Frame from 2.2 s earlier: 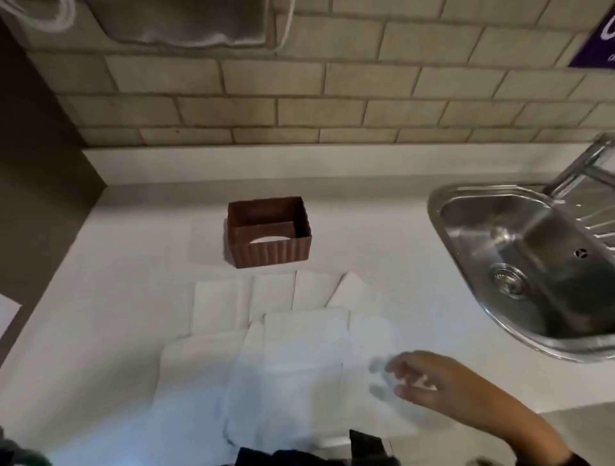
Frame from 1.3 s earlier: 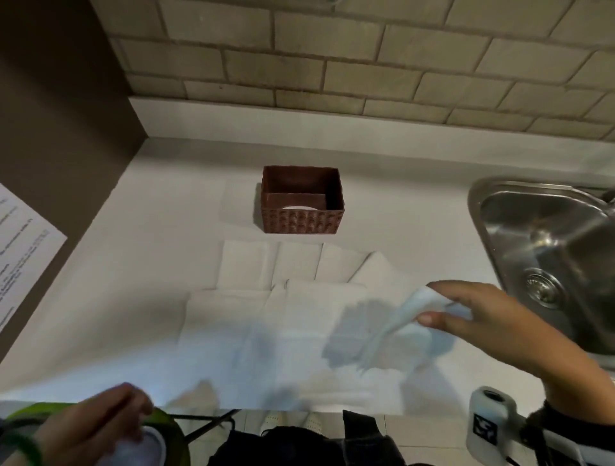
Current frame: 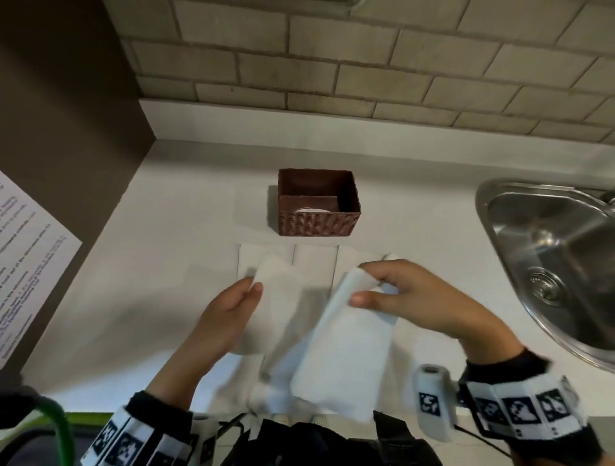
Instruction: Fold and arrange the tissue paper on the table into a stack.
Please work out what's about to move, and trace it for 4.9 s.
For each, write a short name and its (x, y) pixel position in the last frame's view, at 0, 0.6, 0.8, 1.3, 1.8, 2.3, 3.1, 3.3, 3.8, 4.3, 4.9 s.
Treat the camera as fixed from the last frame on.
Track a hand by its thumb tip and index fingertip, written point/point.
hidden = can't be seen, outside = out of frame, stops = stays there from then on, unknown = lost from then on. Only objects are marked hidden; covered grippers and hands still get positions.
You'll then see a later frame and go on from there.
white tissue paper stack: (269, 303) (288, 335) (271, 330) (270, 328) (302, 302) (279, 307) (216, 304) (208, 310) (170, 342) (161, 349) (179, 338)
folded white tissue: (346, 346) (293, 337) (275, 332) (271, 329) (301, 303) hidden hidden hidden hidden hidden hidden
folded white tissue: (400, 276) (400, 276) (383, 295) (382, 293) (373, 304) (283, 306) (221, 302) (212, 308) (172, 340) (162, 347) (177, 337)
folded white tissue: (347, 368) (347, 368) (347, 368) (347, 368) (347, 368) (347, 368) (386, 333) (339, 340) (312, 342) (309, 345) (286, 336)
left hand: (260, 282)/(273, 285) (289, 304)/(296, 300) (265, 298)/(274, 294) (256, 297)/(264, 296) (293, 279)/(303, 278) (277, 285)/(271, 279) (206, 286)/(212, 291) (195, 291)/(201, 295) (151, 322)/(154, 327) (140, 329)/(144, 334) (162, 318)/(160, 314)
right hand: (349, 298)/(345, 299) (298, 289)/(300, 291) (365, 276)/(384, 258) (385, 277)/(405, 257) (377, 277)/(368, 273) (331, 329)/(339, 300) (387, 312)/(377, 299) (326, 295)/(324, 291) (294, 328)/(309, 288) (313, 304)/(317, 301) (301, 326)/(309, 315)

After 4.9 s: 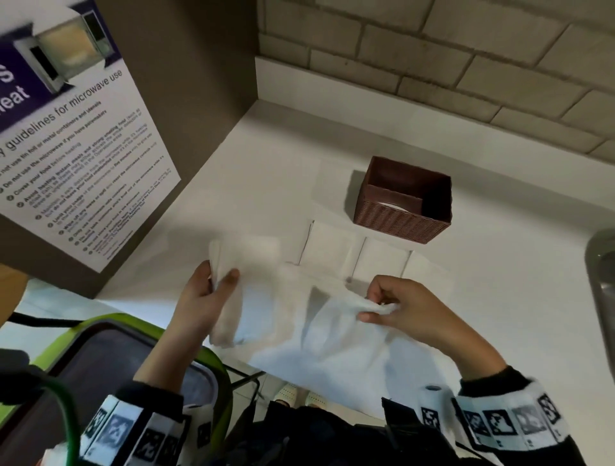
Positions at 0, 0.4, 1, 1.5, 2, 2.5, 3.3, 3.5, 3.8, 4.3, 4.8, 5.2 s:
white tissue paper stack: (245, 290) (301, 299) (194, 289) (201, 290) (216, 296) (235, 286) (251, 308) (254, 298) (240, 290) (225, 286) (231, 293) (254, 272)
folded white tissue: (346, 325) (305, 299) (198, 288) (205, 290) (220, 296) hidden hidden hidden hidden hidden hidden hidden
folded white tissue: (293, 312) (294, 306) (295, 299) (312, 314) (320, 321) (441, 320) (436, 304) (419, 292) (377, 287) (387, 288) (321, 270) (329, 290)
folded white tissue: (430, 275) (430, 275) (430, 275) (430, 275) (430, 275) (430, 275) (428, 309) (413, 295) hidden hidden hidden hidden
folded white tissue: (381, 261) (381, 261) (381, 261) (381, 261) (381, 261) (381, 261) (381, 261) (381, 261) (381, 261) (382, 288) hidden hidden
folded white tissue: (330, 250) (330, 250) (330, 250) (330, 250) (330, 250) (330, 250) (330, 250) (330, 250) (330, 250) (330, 250) (330, 250) (326, 288)
left hand: (236, 268)/(233, 264) (275, 256)/(299, 263) (177, 272)/(177, 264) (184, 274)/(182, 269) (200, 278)/(198, 275) (220, 266)/(217, 263) (238, 293)/(233, 288) (240, 282)/(237, 279) (225, 273)/(219, 269) (209, 268)/(206, 266) (216, 275)/(209, 272) (244, 256)/(239, 253)
right hand: (360, 319)/(373, 312) (303, 262)/(310, 259) (298, 304)/(308, 264) (305, 313)/(289, 250) (301, 307)/(288, 287) (429, 290)/(428, 288) (434, 294)/(428, 280) (419, 270)/(406, 257) (370, 274)/(387, 241) (383, 273)/(369, 262) (314, 259)/(326, 222) (330, 285)/(329, 257)

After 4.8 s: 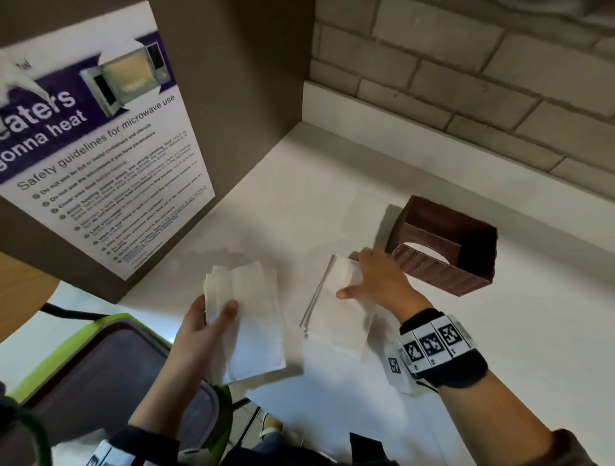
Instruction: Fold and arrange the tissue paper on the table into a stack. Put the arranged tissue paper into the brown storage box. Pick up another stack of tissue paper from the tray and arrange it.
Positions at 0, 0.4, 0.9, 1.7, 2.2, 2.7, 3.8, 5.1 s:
white tissue paper stack: (246, 320) (270, 305) (385, 349) (421, 316) (420, 340) (431, 295) (438, 240) (427, 243)
folded white tissue: (341, 307) (347, 339) (397, 353) hidden hidden hidden hidden hidden
folded white tissue: (332, 306) (345, 340) hidden hidden hidden hidden hidden hidden
left hand: (233, 300)/(228, 294) (264, 288)/(260, 282) (365, 295)/(383, 300) (439, 351)/(410, 297) (425, 295)/(424, 294) (414, 257)/(390, 270) (430, 239)/(424, 231) (169, 412)/(180, 387)
right hand: (336, 295)/(353, 256) (349, 333)/(351, 302) (393, 300)/(395, 286) (413, 342)/(424, 308) (434, 327)/(443, 298) (476, 308)/(491, 287) (463, 252)/(461, 229) (322, 347)/(303, 323)

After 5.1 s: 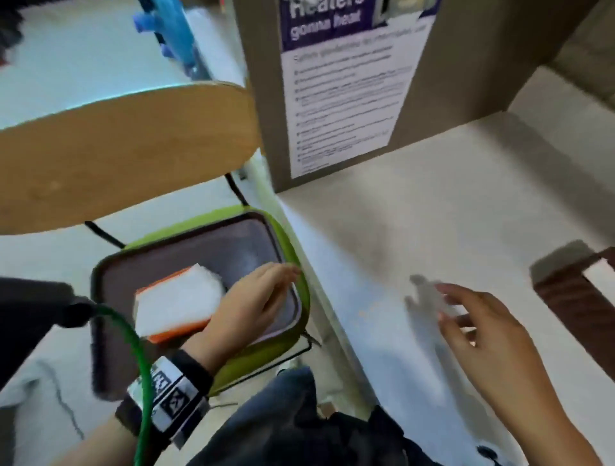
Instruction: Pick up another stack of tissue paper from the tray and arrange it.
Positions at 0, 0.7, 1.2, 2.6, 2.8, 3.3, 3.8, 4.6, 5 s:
thick white tissue stack: (178, 302) (173, 292) (164, 294) (144, 304) (129, 300) (244, 276) (540, 360) outside outside
left hand: (288, 286)/(303, 274) (195, 302)/(188, 279) (194, 304)/(190, 269) (172, 319)/(178, 299) (164, 306)/(182, 278) (274, 264)/(288, 252) (513, 327)/(493, 276) (578, 344)/(559, 307) (540, 360)/(559, 309)
right hand: (442, 318)/(432, 288) (195, 328)/(198, 305) (200, 312)/(206, 292) (180, 314)/(185, 291) (176, 294)/(180, 277) (310, 240)/(317, 225) (583, 346)/(561, 326) outside (554, 369)/(614, 359)

